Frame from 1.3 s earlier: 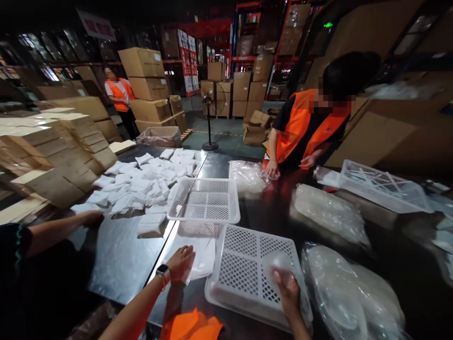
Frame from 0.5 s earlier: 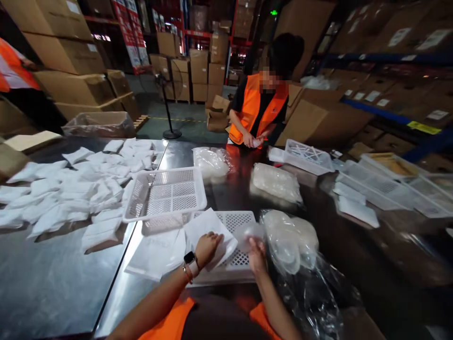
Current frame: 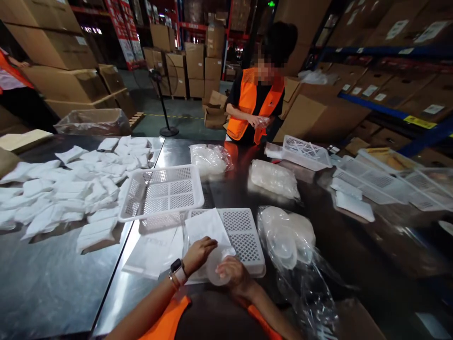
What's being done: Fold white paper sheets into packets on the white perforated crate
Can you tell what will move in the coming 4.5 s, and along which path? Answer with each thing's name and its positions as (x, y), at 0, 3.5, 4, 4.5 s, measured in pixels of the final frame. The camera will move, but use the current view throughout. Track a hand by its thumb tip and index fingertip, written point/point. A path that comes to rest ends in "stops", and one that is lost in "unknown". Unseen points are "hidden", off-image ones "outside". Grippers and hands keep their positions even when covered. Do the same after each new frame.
white paper pouch: (208, 234) (224, 232) (220, 234) (223, 238)
left hand: (212, 249)/(220, 249) (212, 248)/(205, 250) (206, 248)/(202, 238) (193, 248)/(200, 237)
right hand: (221, 281)/(219, 281) (209, 249)/(207, 250) (270, 259)/(261, 256) (288, 290)/(284, 279)

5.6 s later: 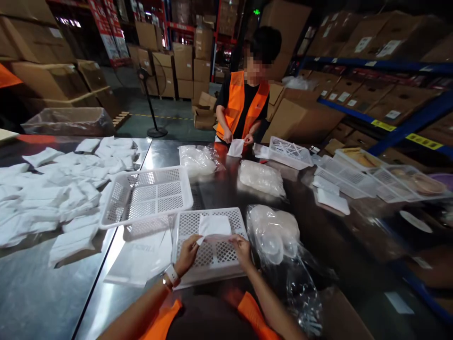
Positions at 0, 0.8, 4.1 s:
right hand: (232, 236)/(229, 243) (231, 226)/(229, 236) (240, 243)/(241, 243)

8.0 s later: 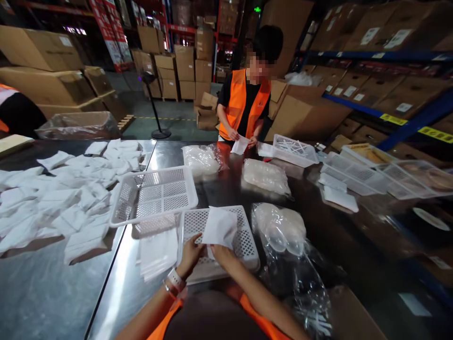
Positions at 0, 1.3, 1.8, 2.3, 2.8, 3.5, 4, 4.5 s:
white paper pouch: (219, 230) (220, 236) (223, 243) (224, 242) (226, 230) (220, 230) (223, 226) (167, 227)
left hand: (206, 244)/(202, 234) (205, 249)/(197, 234) (196, 257)/(202, 243) (206, 252)/(219, 249) (210, 229)/(211, 240) (205, 226)/(208, 222) (218, 228)/(215, 217) (157, 231)/(167, 225)

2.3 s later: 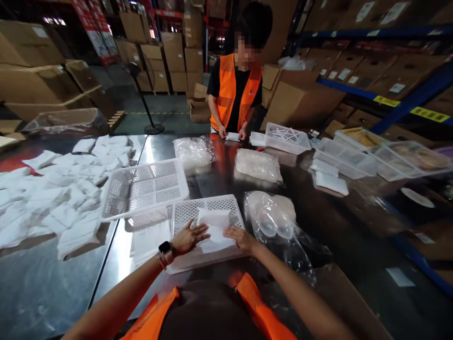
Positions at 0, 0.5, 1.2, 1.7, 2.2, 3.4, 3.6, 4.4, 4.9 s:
white paper pouch: (214, 230) (216, 218) (211, 218) (214, 214) (156, 217) hidden hidden hidden hidden
white paper pouch: hidden hidden hidden hidden hidden (179, 226) (208, 237) (193, 229) (201, 224)
white paper pouch with black logo: hidden hidden hidden hidden hidden (137, 233) (142, 242) (161, 267) (147, 244)
translucent round pad: hidden hidden hidden hidden hidden hidden hidden (278, 227) (207, 219)
left hand: (198, 239)/(210, 236) (200, 217)/(202, 228) (195, 216)/(199, 212) (208, 217)/(207, 207) (146, 221)/(157, 216) (170, 223)/(172, 213) (186, 237)/(197, 228) (166, 232)/(174, 227) (186, 236)/(192, 230)
right hand: (233, 240)/(221, 238) (232, 219)/(230, 229) (224, 218)/(222, 210) (218, 217)/(225, 208) (207, 224)/(192, 241) (260, 226)/(257, 222) (274, 227)/(270, 220) (278, 231)/(276, 229) (205, 229)/(208, 222)

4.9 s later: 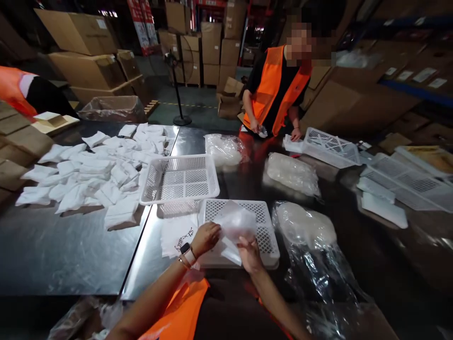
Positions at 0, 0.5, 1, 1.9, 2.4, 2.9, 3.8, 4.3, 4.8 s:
left hand: (214, 237)/(221, 232) (190, 235)/(195, 236) (213, 239)/(222, 238) (225, 249)/(239, 239) (217, 248)/(217, 247) (213, 245)/(219, 259) (212, 248)/(210, 257) (230, 231)/(233, 229) (214, 235)/(229, 236)
right hand: (240, 238)/(241, 229) (238, 232)/(241, 228) (238, 232)/(242, 229) (235, 243)/(231, 242) (223, 246)/(223, 245) (217, 247)/(214, 247) unknown

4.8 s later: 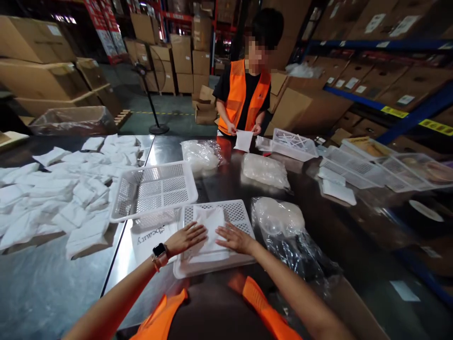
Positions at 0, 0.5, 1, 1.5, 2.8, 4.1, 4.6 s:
white paper pouch: (209, 232) (209, 224) (209, 224) (209, 226) (153, 223) hidden hidden
white paper pouch with black logo: (154, 243) (154, 243) (154, 243) (154, 243) (154, 243) (201, 216) (200, 243)
left hand: (194, 239)/(208, 237) (195, 240)/(199, 240) (191, 226)/(192, 237) (191, 227)/(192, 235) (141, 225)/(155, 221) (184, 217)/(183, 222) (179, 249)/(181, 235)
right hand: (225, 241)/(214, 242) (225, 237)/(220, 236) (228, 226)/(226, 234) (226, 223)/(224, 227) (210, 243)/(198, 253) (266, 227)/(268, 225) (287, 238)/(283, 231)

